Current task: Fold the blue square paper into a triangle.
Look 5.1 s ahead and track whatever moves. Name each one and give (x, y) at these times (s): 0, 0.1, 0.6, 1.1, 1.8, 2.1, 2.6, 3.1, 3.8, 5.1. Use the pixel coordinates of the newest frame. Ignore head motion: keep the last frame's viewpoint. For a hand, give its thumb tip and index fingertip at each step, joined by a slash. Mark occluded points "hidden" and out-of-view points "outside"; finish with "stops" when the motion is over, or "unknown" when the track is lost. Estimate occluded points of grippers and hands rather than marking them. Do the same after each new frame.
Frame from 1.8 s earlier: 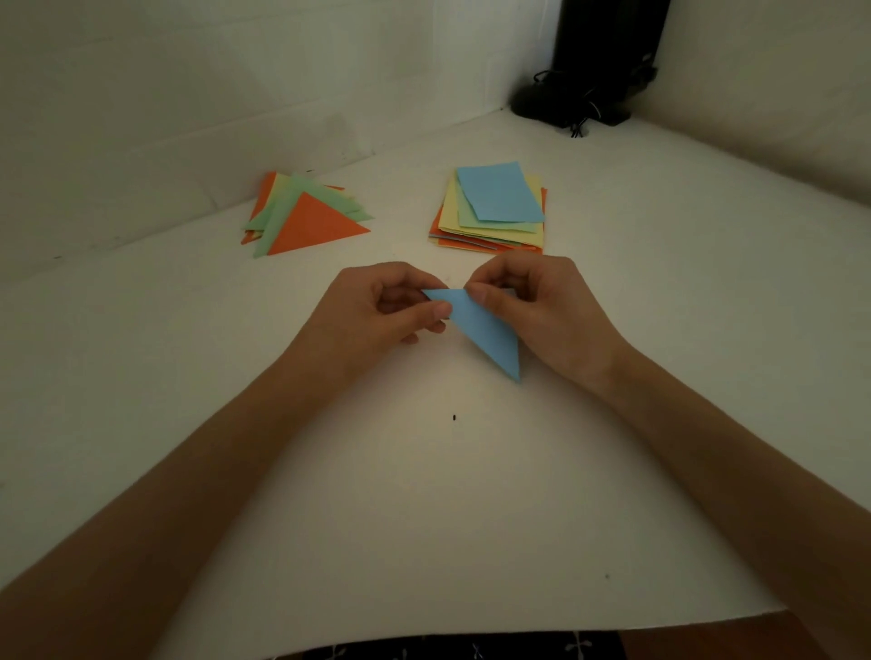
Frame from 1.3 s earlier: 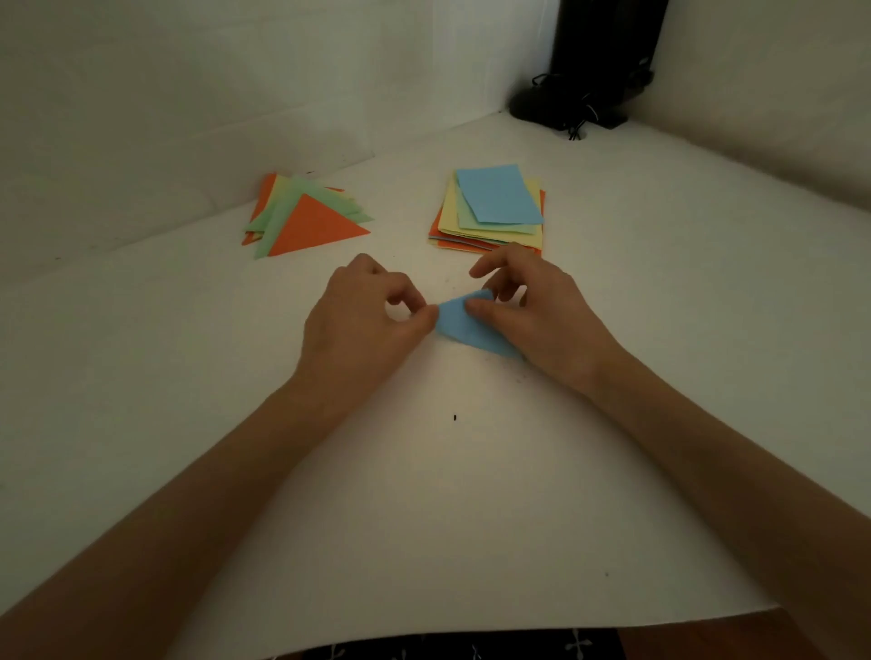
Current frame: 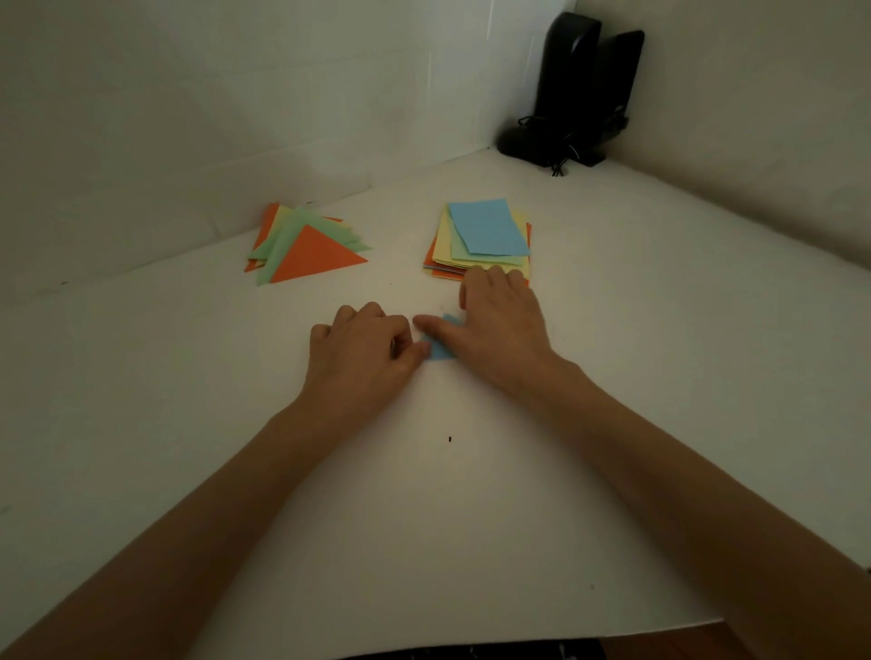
blue square paper: (444, 346) (451, 343) (454, 317) (447, 291) (324, 253) (326, 253) (323, 260) stops
blue square paper: (487, 227) (487, 227) (487, 227) (487, 227) (487, 227) (481, 218) (435, 257) (398, 310) (432, 326) (428, 364)
green square paper: (460, 252) (460, 252) (460, 252) (460, 252) (460, 252) (468, 246) (435, 294) (435, 252) stops
left hand: (424, 328)/(406, 345) (425, 327)/(405, 346) (430, 307)/(407, 336) (404, 288)/(388, 322) (301, 250)/(279, 274) (297, 248)/(267, 262) (385, 264)/(399, 296) (389, 303)/(387, 282) (433, 322)/(448, 274) (434, 324)/(443, 315)
right hand: (416, 309)/(466, 297) (443, 293)/(487, 280) (477, 303)/(501, 305) (466, 300)/(470, 303) (484, 247)/(494, 222) (499, 243)/(493, 255) (487, 296)/(481, 298) (453, 322)/(441, 313) (450, 307)/(460, 315) (445, 322)/(449, 329)

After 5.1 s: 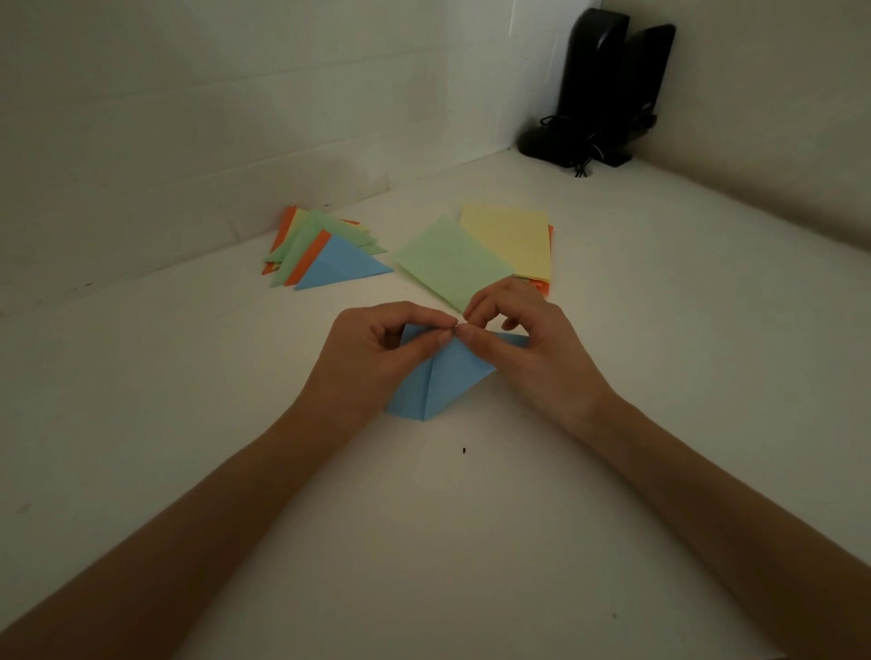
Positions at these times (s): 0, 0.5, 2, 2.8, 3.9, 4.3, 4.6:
blue square paper: (442, 372) (425, 336) (415, 264) (423, 264) (444, 367) (445, 369) (450, 377)
left hand: (449, 330)/(458, 321) (422, 300)/(422, 293) (428, 296)/(434, 309) (389, 273)/(401, 280) (431, 308)/(437, 331) stops
right hand: (460, 328)/(465, 335) (477, 300)/(490, 291) (466, 311)/(472, 312) (454, 326)/(461, 325) (477, 310)/(455, 301) (476, 318)/(450, 307) (476, 322)/(447, 306)

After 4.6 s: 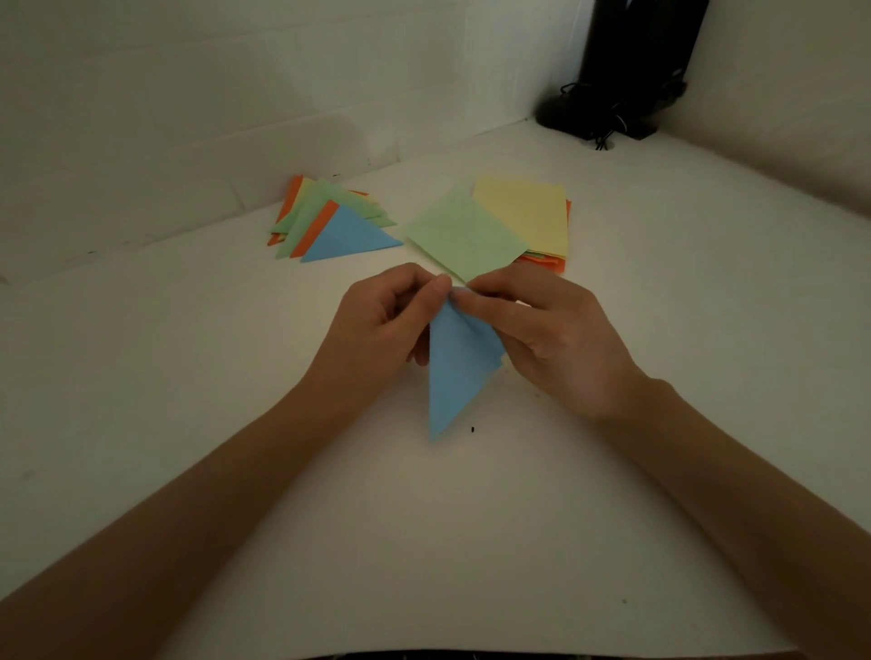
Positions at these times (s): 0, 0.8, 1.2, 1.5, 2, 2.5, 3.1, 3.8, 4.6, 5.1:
blue square paper: (460, 354) (463, 355) (482, 354) (479, 307) (486, 321) (498, 356) (474, 327) (467, 333) (444, 345) (467, 362)
left hand: (441, 279)/(448, 309) (447, 289)/(442, 311) (454, 297)/(455, 311) (440, 287)/(437, 289) (435, 289)/(434, 287) (460, 318)/(467, 317) (420, 287)/(440, 296) (444, 275)/(428, 313) (400, 280)/(425, 291) (449, 310)/(451, 304)
right hand: (489, 298)/(458, 281) (470, 297)/(469, 300) (478, 289)/(483, 294) (473, 306)/(479, 282) (513, 302)/(472, 290) (468, 312)/(458, 323) (469, 334)/(453, 295) (493, 280)/(485, 301) (497, 328)/(453, 317) (459, 312)/(461, 317)

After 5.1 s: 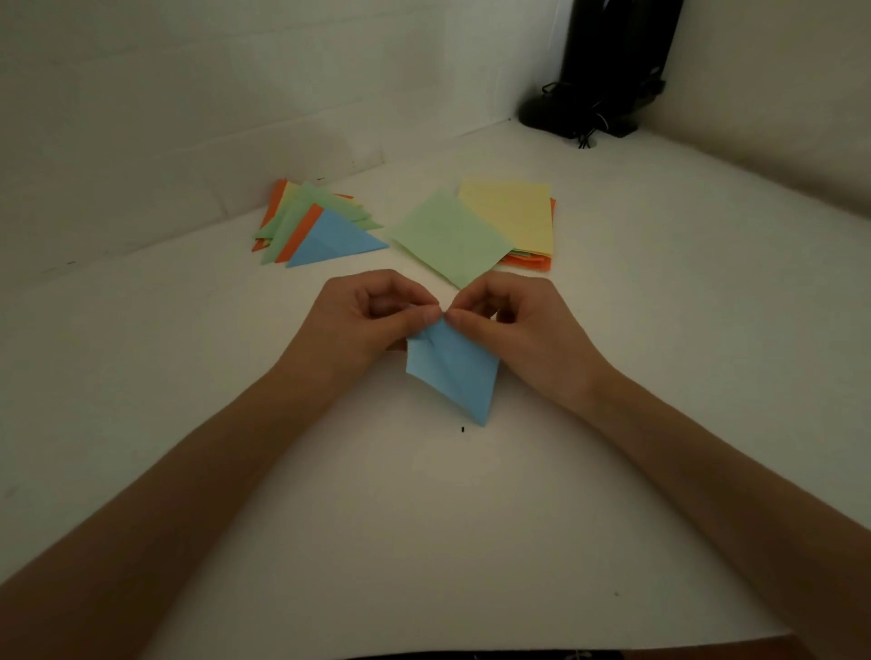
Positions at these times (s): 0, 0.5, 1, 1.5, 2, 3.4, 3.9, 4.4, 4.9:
blue square paper: (456, 362) (457, 337) (473, 315) (468, 317) (455, 299) (460, 333) (439, 344) (435, 333) (443, 339)
left hand: (436, 311)/(438, 305) (424, 287)/(425, 292) (439, 312)/(437, 288) (425, 289)/(423, 305) (427, 292)/(418, 320) (420, 309)/(391, 329) (388, 363)/(403, 349) stops
right hand: (446, 312)/(448, 317) (452, 304)/(460, 307) (463, 311)/(455, 305) (485, 250)/(441, 318) (464, 290)/(472, 294) (437, 296)/(445, 297) (420, 303)/(457, 290) (447, 379)/(434, 352) (430, 357)/(417, 311)

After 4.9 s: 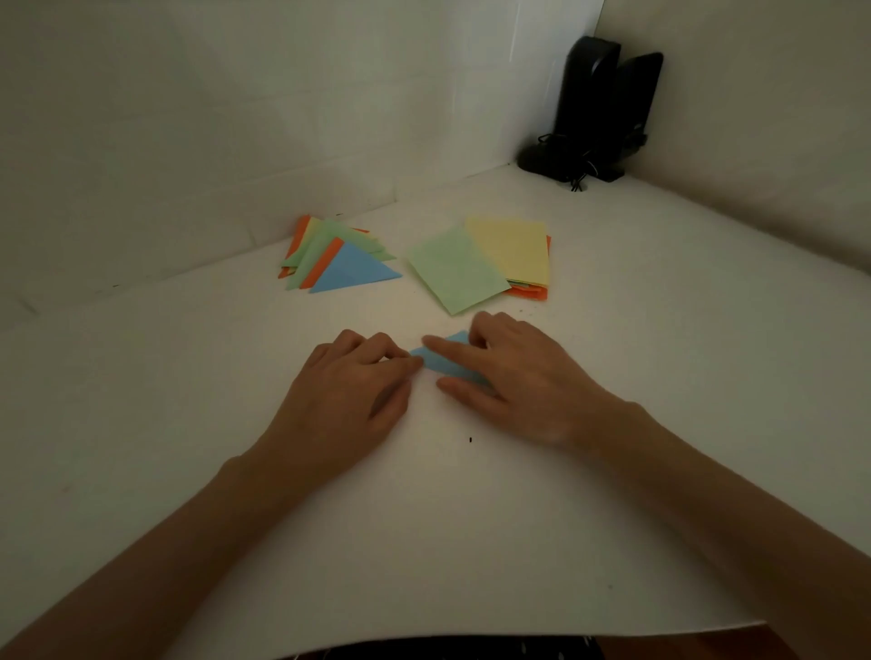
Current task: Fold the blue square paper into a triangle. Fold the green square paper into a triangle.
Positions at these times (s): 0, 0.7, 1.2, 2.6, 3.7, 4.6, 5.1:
blue square paper: (455, 358) (462, 362) (465, 359) (350, 276) stops
green square paper: (456, 268) (456, 268) (454, 267) (440, 305) (440, 348) (441, 339) (442, 337)
left hand: (406, 381)/(413, 366) (408, 379)/(414, 368) (435, 346)/(412, 340) (427, 301)/(435, 280) (458, 326)/(467, 310) (446, 313)/(458, 293) (440, 314)/(454, 293)
right hand: (442, 375)/(429, 334) (517, 397)/(501, 377) (482, 268)/(510, 268) (461, 341)/(451, 311) (468, 336)/(475, 348) (477, 320)/(479, 310) (490, 308)/(488, 307)

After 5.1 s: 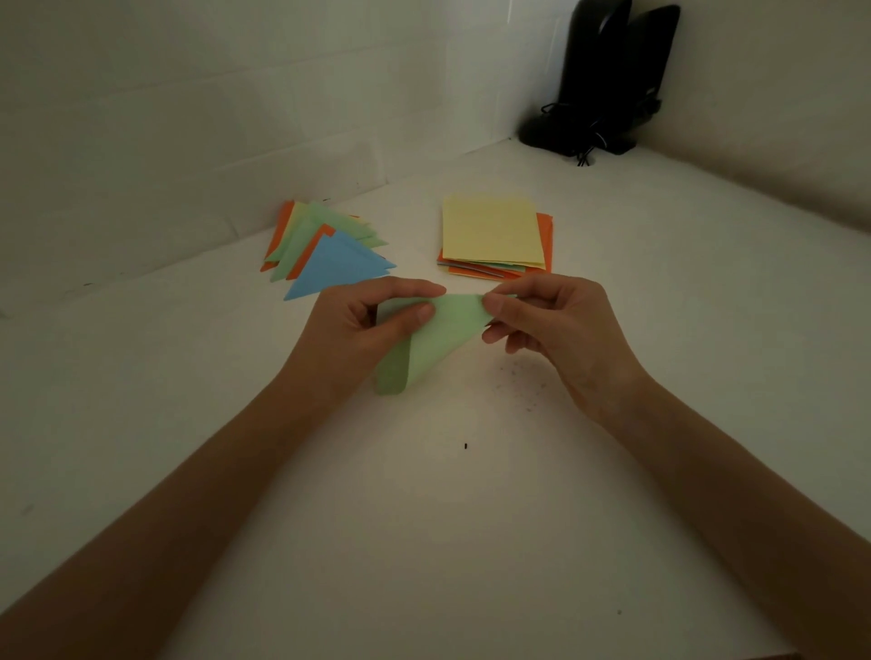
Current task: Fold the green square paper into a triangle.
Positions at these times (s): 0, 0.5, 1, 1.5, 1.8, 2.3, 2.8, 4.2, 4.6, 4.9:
green square paper: (433, 333) (426, 347) (429, 316) (425, 324) (421, 329) (438, 294) (423, 275) (455, 367) (439, 376) (440, 377)
left hand: (430, 308)/(443, 285) (428, 318)/(443, 304) (457, 369)/(454, 363) (464, 391)/(451, 371) (459, 414)/(457, 333) (401, 333)/(397, 364) (415, 283)/(432, 275) (441, 304)/(453, 316) (436, 299)/(450, 312) (444, 298)/(451, 313)
right hand: (485, 300)/(482, 299) (478, 329)/(487, 343) (477, 334)/(494, 348) (477, 331)/(491, 345) (479, 332)/(490, 345) (488, 301)/(495, 326) (446, 306)/(469, 344) (470, 308)/(472, 300) (474, 317)/(458, 310) (475, 317)/(458, 312)

